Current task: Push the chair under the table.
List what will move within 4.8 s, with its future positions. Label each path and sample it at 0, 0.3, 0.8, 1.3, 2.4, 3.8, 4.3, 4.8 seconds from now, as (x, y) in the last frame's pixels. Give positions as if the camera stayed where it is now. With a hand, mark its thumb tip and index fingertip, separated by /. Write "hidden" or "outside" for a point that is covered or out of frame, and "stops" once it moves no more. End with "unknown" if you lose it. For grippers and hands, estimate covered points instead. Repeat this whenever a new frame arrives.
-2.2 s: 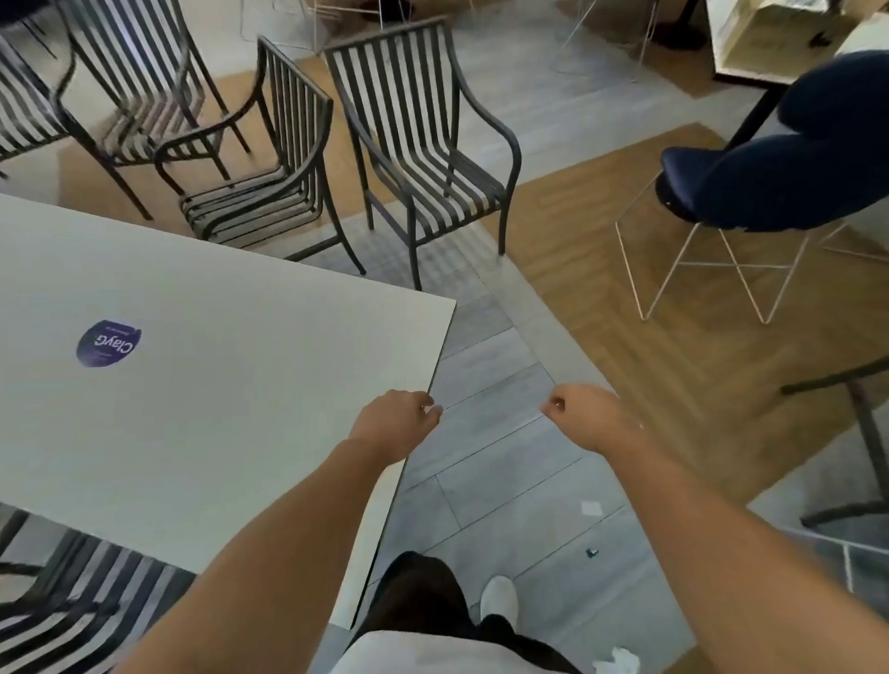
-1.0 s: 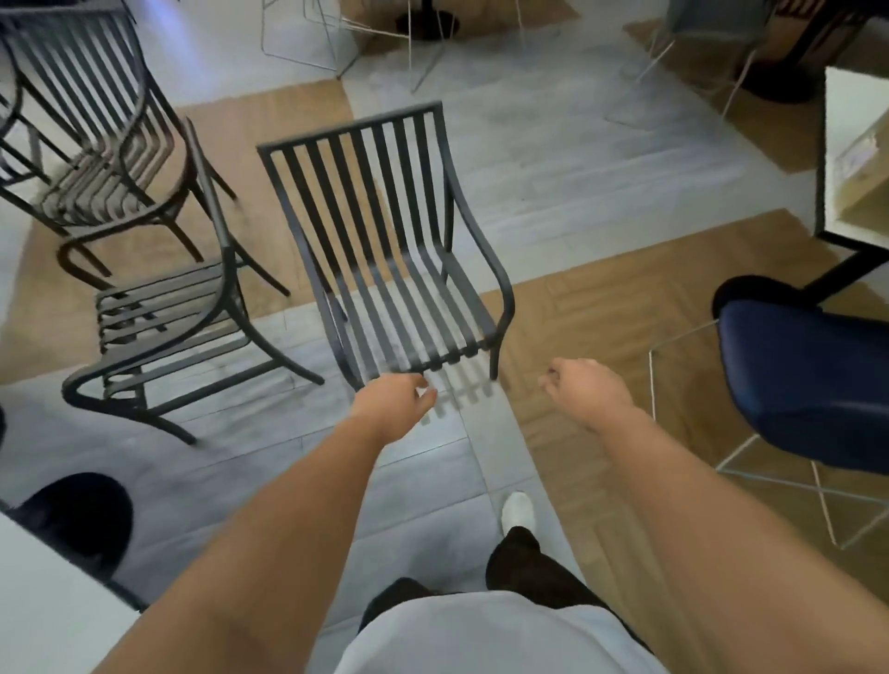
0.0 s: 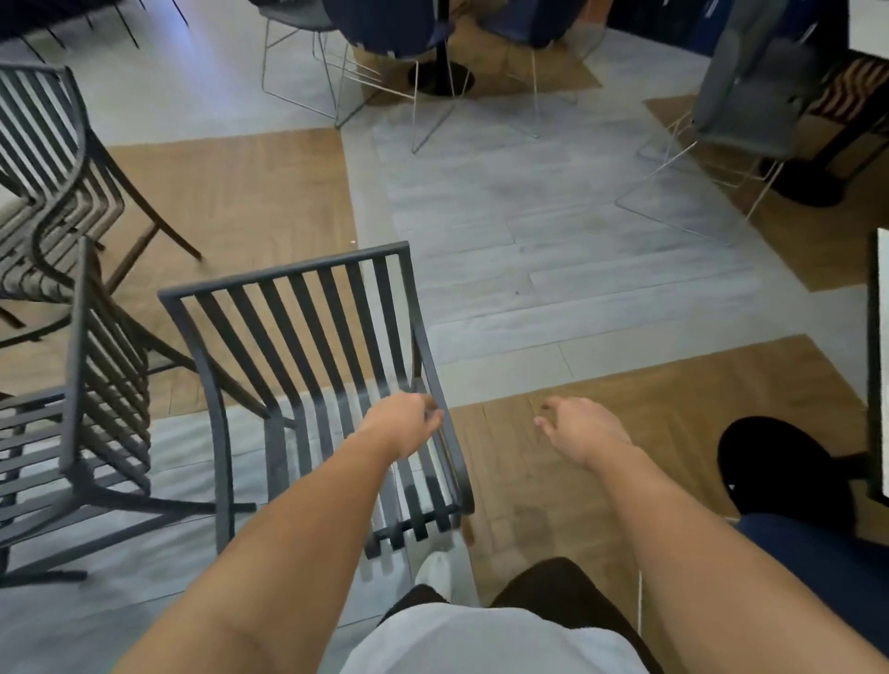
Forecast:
dark gray slatted armchair: (340, 410) (340, 410) (340, 410) (340, 410) (340, 410) (351, 411) (374, 423) (365, 438)
left hand: (440, 408)/(431, 411) (439, 346)/(433, 352) (435, 268)/(433, 281) (347, 246)/(359, 263) (311, 222)/(317, 230) (380, 274)/(383, 279) (431, 302)/(434, 304) (446, 330)/(446, 329)
right hand: (540, 414)/(548, 404) (513, 339)/(514, 328) (490, 244)/(482, 241) (391, 202)/(383, 204) (257, 212)/(255, 224) (244, 296)/(242, 306) (301, 289)/(294, 294) (320, 300)/(320, 296)

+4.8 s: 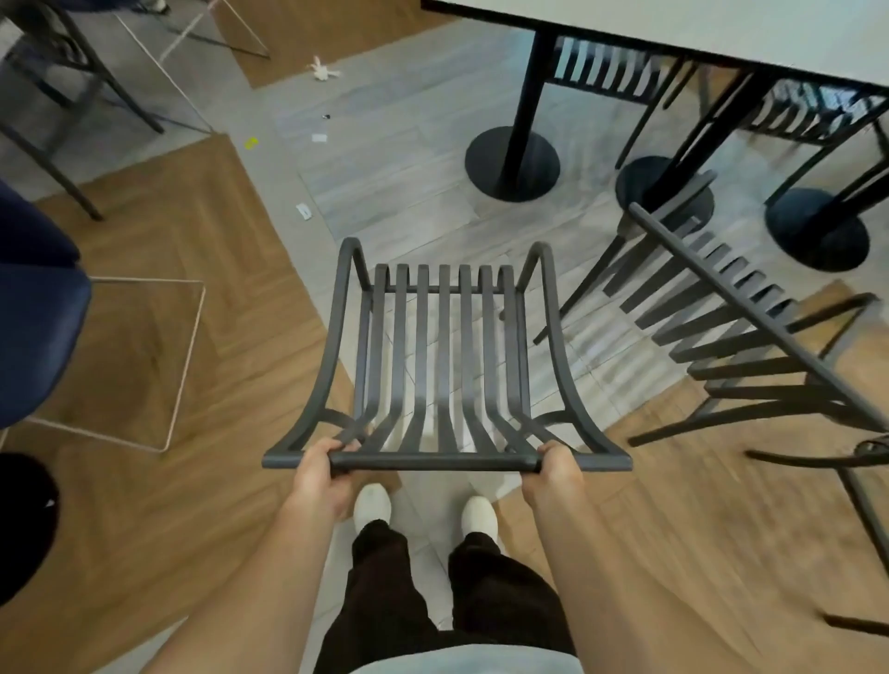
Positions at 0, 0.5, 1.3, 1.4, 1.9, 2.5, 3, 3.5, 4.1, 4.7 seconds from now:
dark gray slatted armchair: (444, 375) (429, 359) (430, 360) (429, 360) (445, 315) (478, 243) (487, 195) (495, 171) (493, 162) (484, 156)
left hand: (347, 445)/(346, 445) (301, 391)/(302, 394) (320, 413)/(333, 402) (319, 410)/(330, 401) (342, 328)/(358, 326) (402, 210)/(414, 212) (427, 138)/(434, 143) (438, 100)/(447, 107) (483, 74)/(477, 76) (590, 80)/(583, 91)
right hand: (533, 444)/(538, 452) (473, 435)/(480, 444) (441, 449)/(444, 434) (447, 442)/(444, 435) (471, 364)/(463, 363) (517, 241)/(507, 246) (530, 159)/(522, 164) (537, 121)/(530, 126) (512, 98)/(527, 108) (629, 90)/(637, 122)

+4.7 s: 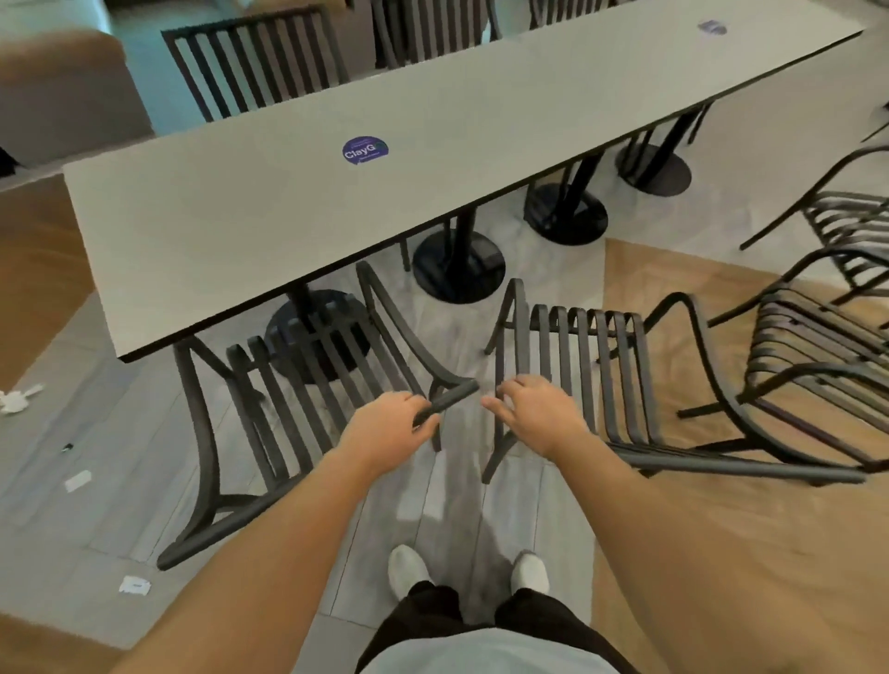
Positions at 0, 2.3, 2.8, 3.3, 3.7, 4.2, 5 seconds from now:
dark gray slatted armchair: (590, 403) hidden hidden (615, 398) (617, 386) (635, 382) (600, 362)

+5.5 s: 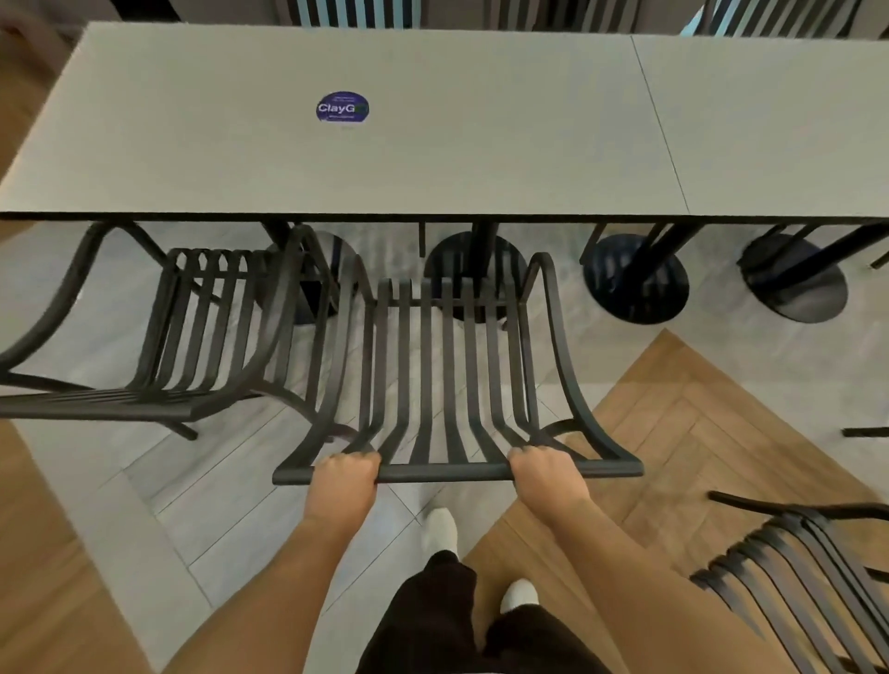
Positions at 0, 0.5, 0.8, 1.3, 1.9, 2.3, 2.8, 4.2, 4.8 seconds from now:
dark gray slatted armchair: (447, 386) (442, 326) (444, 309) (445, 308) (463, 320) outside stops
left hand: (356, 502)/(362, 489) (356, 426)/(365, 414) (359, 396)/(366, 385) (393, 381)/(384, 356) (436, 392)/(421, 370) (571, 432)/(563, 411) outside/(768, 660) outside outside
right hand: (524, 463)/(516, 462) (510, 389)/(507, 389) (500, 368)/(500, 366) (485, 382)/(491, 367) (510, 390)/(516, 373) (631, 449)/(635, 439) outside outside outside

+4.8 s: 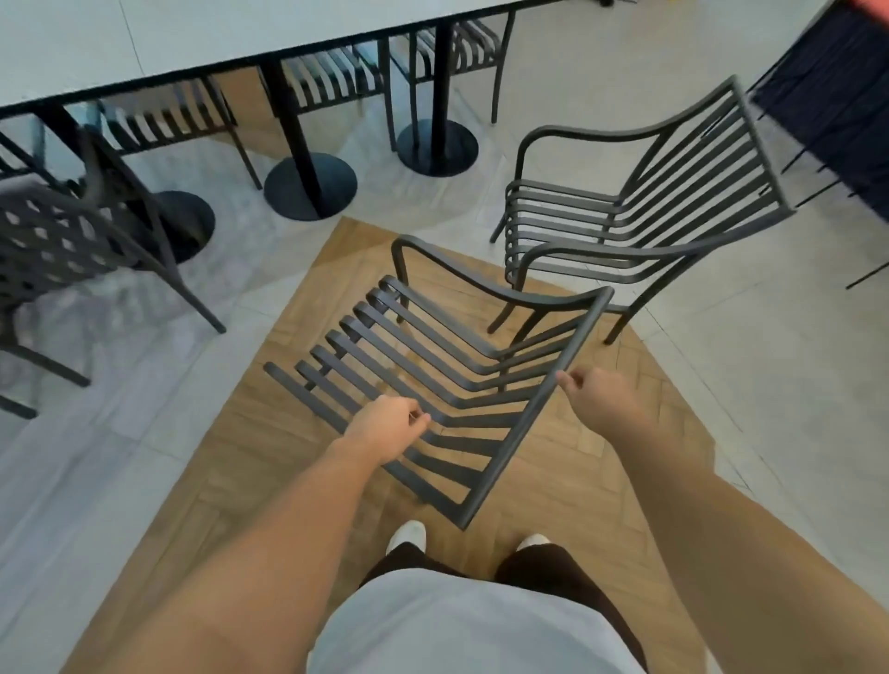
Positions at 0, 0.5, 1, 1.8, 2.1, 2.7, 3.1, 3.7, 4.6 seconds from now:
dark gray slatted armchair: (444, 375) (429, 368) (425, 382) (423, 383) (406, 381) (378, 368) (375, 366) (369, 358) (309, 243)
left hand: (425, 414)/(420, 412) (496, 399)/(488, 411) (500, 456)/(519, 466) (452, 468)/(447, 478) (399, 472)/(396, 480) (320, 453)/(323, 466) (375, 436)/(315, 431) (323, 442)/(327, 436) (248, 290)/(263, 276)
right hand: (559, 370)/(569, 382) (595, 328)/(607, 350) (574, 326)/(581, 346) (552, 348)/(555, 346) (520, 362)/(526, 364) (470, 371)/(481, 382) (447, 385)/(474, 355) (449, 377)/(446, 376) (365, 237)/(364, 244)

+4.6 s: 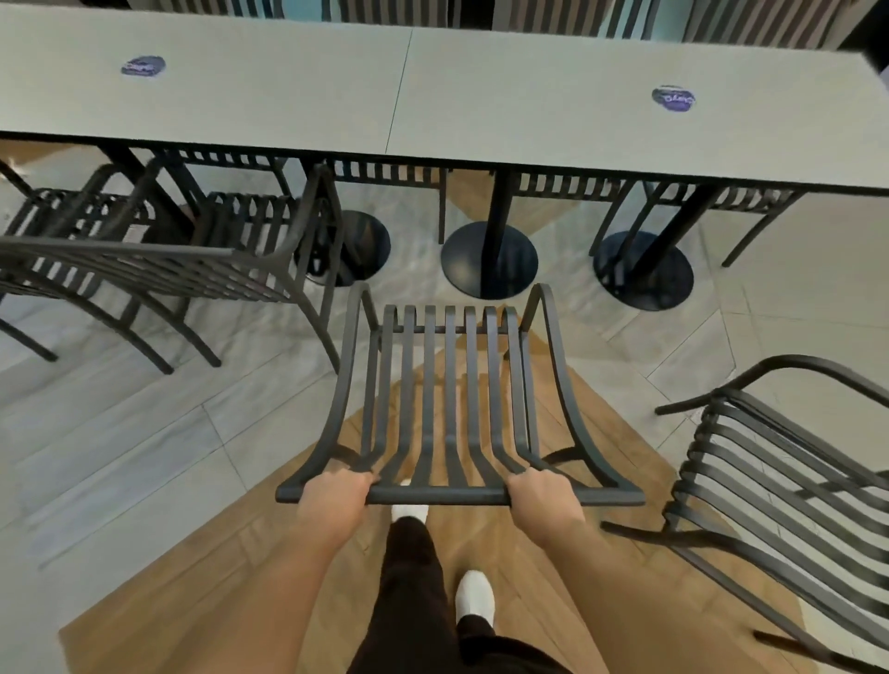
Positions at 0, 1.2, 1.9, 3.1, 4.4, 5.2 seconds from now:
dark gray slatted armchair: (451, 410) (440, 320) (439, 324) (451, 299) stops
left hand: (354, 488)/(380, 465) (353, 299)/(368, 295) (359, 308)/(370, 297) (549, 291)/(539, 293) outside outside
right hand: (519, 492)/(514, 492) (479, 311)/(480, 314) (466, 324)/(472, 323) (599, 315)/(611, 341) outside outside

